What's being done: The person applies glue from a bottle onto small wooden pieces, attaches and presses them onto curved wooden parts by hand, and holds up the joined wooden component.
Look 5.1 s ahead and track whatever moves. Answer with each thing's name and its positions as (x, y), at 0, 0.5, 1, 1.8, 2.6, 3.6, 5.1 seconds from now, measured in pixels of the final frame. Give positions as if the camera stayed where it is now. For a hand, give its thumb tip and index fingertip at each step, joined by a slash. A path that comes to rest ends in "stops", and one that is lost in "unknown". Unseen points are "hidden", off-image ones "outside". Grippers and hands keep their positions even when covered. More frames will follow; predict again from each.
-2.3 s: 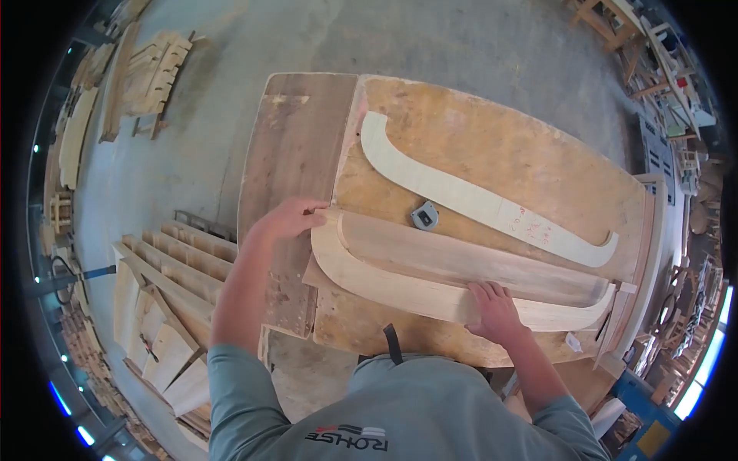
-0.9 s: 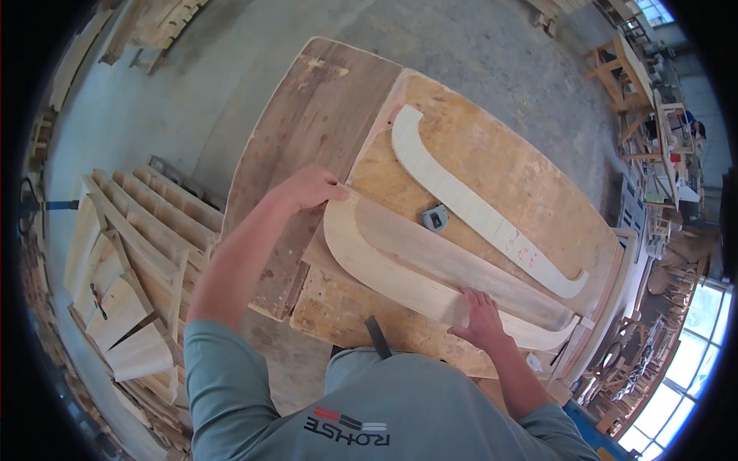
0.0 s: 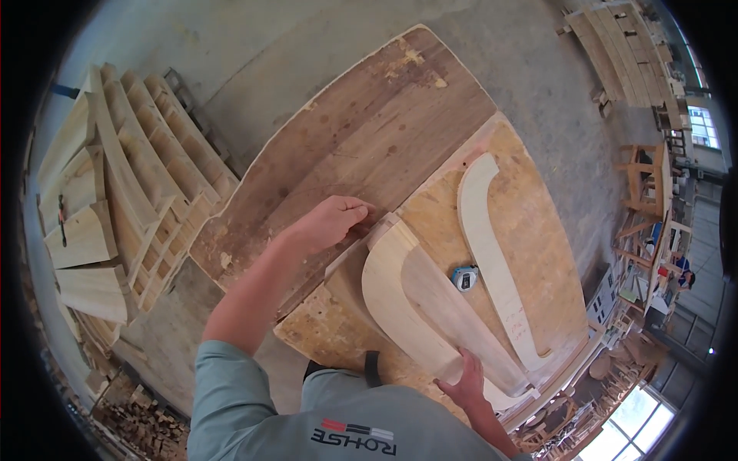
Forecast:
curved wooden template with end block: (409, 328) (405, 329) (411, 331) (449, 444) (412, 459) (458, 457) (454, 445)
left hand: (364, 210)/(372, 214) (362, 208)/(374, 213) (382, 241)/(383, 228) outside/(550, 429) outside (467, 457)/(462, 453) (467, 443)/(462, 437)
right hand: (437, 383)/(462, 350) (436, 383)/(462, 351) (441, 381)/(464, 351) (413, 444)/(447, 442) (376, 436)/(398, 441) (452, 455)/(453, 454) (423, 441)/(422, 438)

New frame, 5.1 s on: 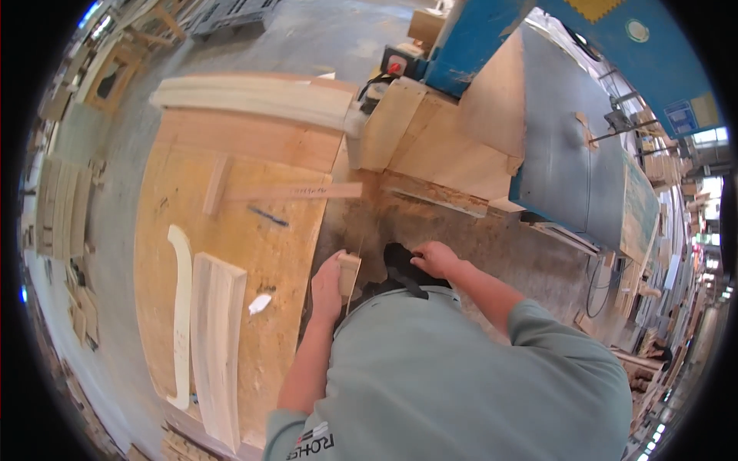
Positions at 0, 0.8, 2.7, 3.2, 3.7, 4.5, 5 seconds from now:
curved wooden template with end block: (348, 282) (351, 285) (359, 257) (387, 309) (382, 305) (388, 282) (378, 298)
left hand: (334, 263)/(343, 253) (328, 278)/(332, 265) (327, 305)/(327, 299) (384, 296)/(386, 291) (376, 292)/(375, 291) (349, 283)/(355, 267) (350, 305)/(364, 286)
right hand: (414, 262)/(415, 257) (444, 248)/(445, 245) (412, 218)/(414, 219) (430, 258)/(430, 254) (403, 254)/(400, 253) (402, 227)/(399, 224) (371, 287)/(369, 285)

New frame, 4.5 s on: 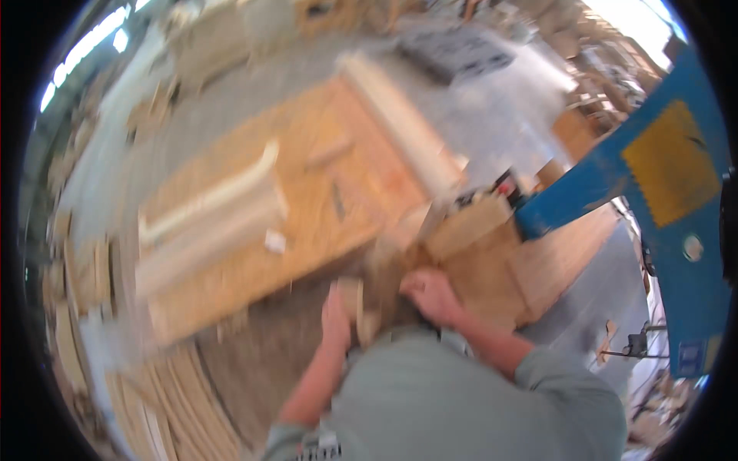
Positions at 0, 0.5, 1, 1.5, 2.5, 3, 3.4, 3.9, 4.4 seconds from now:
curved wooden template with end block: (361, 317) (345, 313) (346, 319) (344, 319) (342, 319) (345, 318) (344, 319) (346, 324) (334, 327)
left hand: (337, 290)/(351, 288) (324, 300)/(344, 300) (322, 303)/(343, 299) (318, 303)/(342, 304) (318, 303)/(339, 302) (325, 302)/(338, 300) (329, 306)/(337, 304) (342, 306)/(339, 306) (314, 316)/(326, 313)
right hand: (405, 289)/(405, 287) (348, 298)/(349, 295) (338, 305)/(332, 298) (337, 305)/(331, 294) (343, 307)/(339, 294) (345, 297)/(344, 293) (349, 289)/(342, 295) (354, 292)/(348, 298) (335, 299)/(331, 305)

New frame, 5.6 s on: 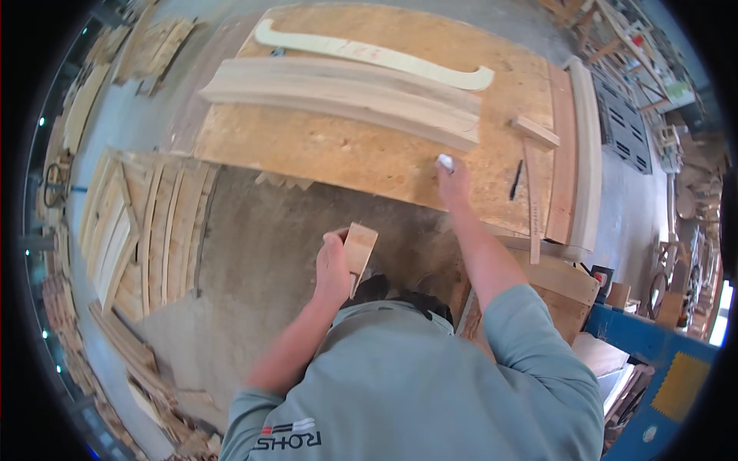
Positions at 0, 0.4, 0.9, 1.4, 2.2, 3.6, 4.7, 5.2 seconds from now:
curved wooden template with end block: (357, 256) (357, 250) (372, 256) (376, 259) (380, 261) (380, 261) stops
small white glue bottle: (446, 164) (393, 233) (384, 260) (378, 262) (375, 265) (374, 271) (380, 277) (376, 277)
left hand: (330, 233)/(353, 231) (326, 225)/(357, 228) (341, 233)/(371, 235) (345, 237)/(374, 237) (352, 237)/(377, 238) (351, 240)/(375, 241) (349, 242)/(367, 235) (346, 239)/(369, 244)
right hand: (435, 167)/(446, 159) (403, 245)/(406, 223) (400, 263)/(404, 245) (400, 263)/(402, 247) (400, 263)/(401, 249) (402, 267)/(404, 252) (407, 274)/(410, 259) (404, 273)/(406, 259)

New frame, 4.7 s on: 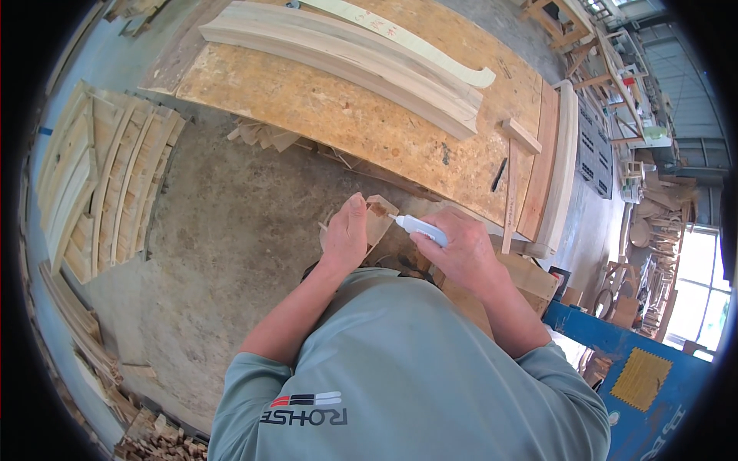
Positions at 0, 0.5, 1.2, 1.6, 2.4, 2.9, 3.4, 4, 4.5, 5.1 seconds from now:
curved wooden template with end block: (377, 227) (375, 226) (347, 208) (309, 195) (285, 231) (288, 224) (322, 214) (411, 274) (445, 270) (466, 259)
small white glue bottle: (423, 229) (420, 229) (432, 209) (457, 192) (485, 154) (481, 155) (487, 153) stops
left hand: (355, 200)/(365, 199) (353, 196)/(367, 207) (320, 176)/(330, 179) (273, 162)/(298, 164) (215, 141)/(264, 154) (218, 121)/(260, 141) (313, 164)/(313, 136) (408, 283)/(422, 223) (447, 270)/(439, 257) (467, 269)/(466, 256)
right hand: (419, 238)/(423, 224) (417, 237)/(419, 224) (425, 222)/(425, 204) (444, 198)/(450, 189) (471, 154)/(482, 150) (468, 160)/(480, 150) (457, 217)/(467, 212) (459, 308)/(457, 309) (579, 282)/(577, 283) (637, 311)/(635, 311)

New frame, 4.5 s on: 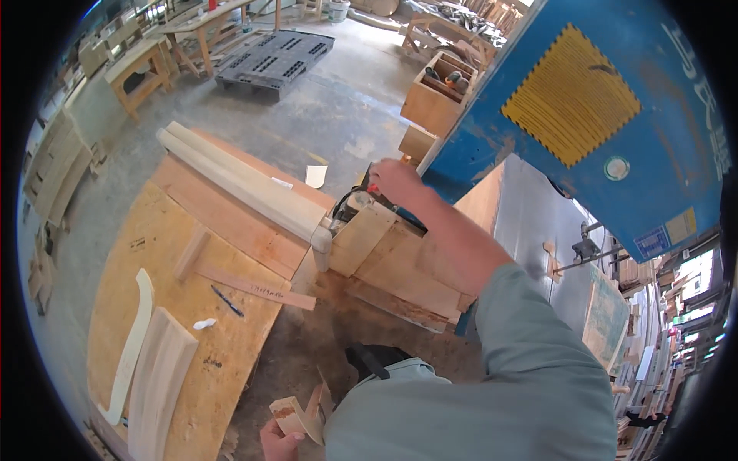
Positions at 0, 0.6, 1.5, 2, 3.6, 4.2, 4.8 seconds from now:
curved wooden template with end block: (307, 422) (302, 388) (286, 402) (291, 423) (281, 415) (288, 449) (286, 457)
left hand: (301, 433)/(296, 419) (309, 398)/(303, 377) (293, 408)/(285, 393) (272, 442)/(256, 427) (265, 419)/(260, 402) (299, 449)/(284, 431) (299, 459)/(286, 448)
right hand: (374, 177)/(376, 179) (437, 79)/(438, 81) (369, 202)/(379, 198) (370, 313)/(373, 314) (354, 358)/(354, 361) (272, 442)/(268, 440) (272, 447)/(267, 447)

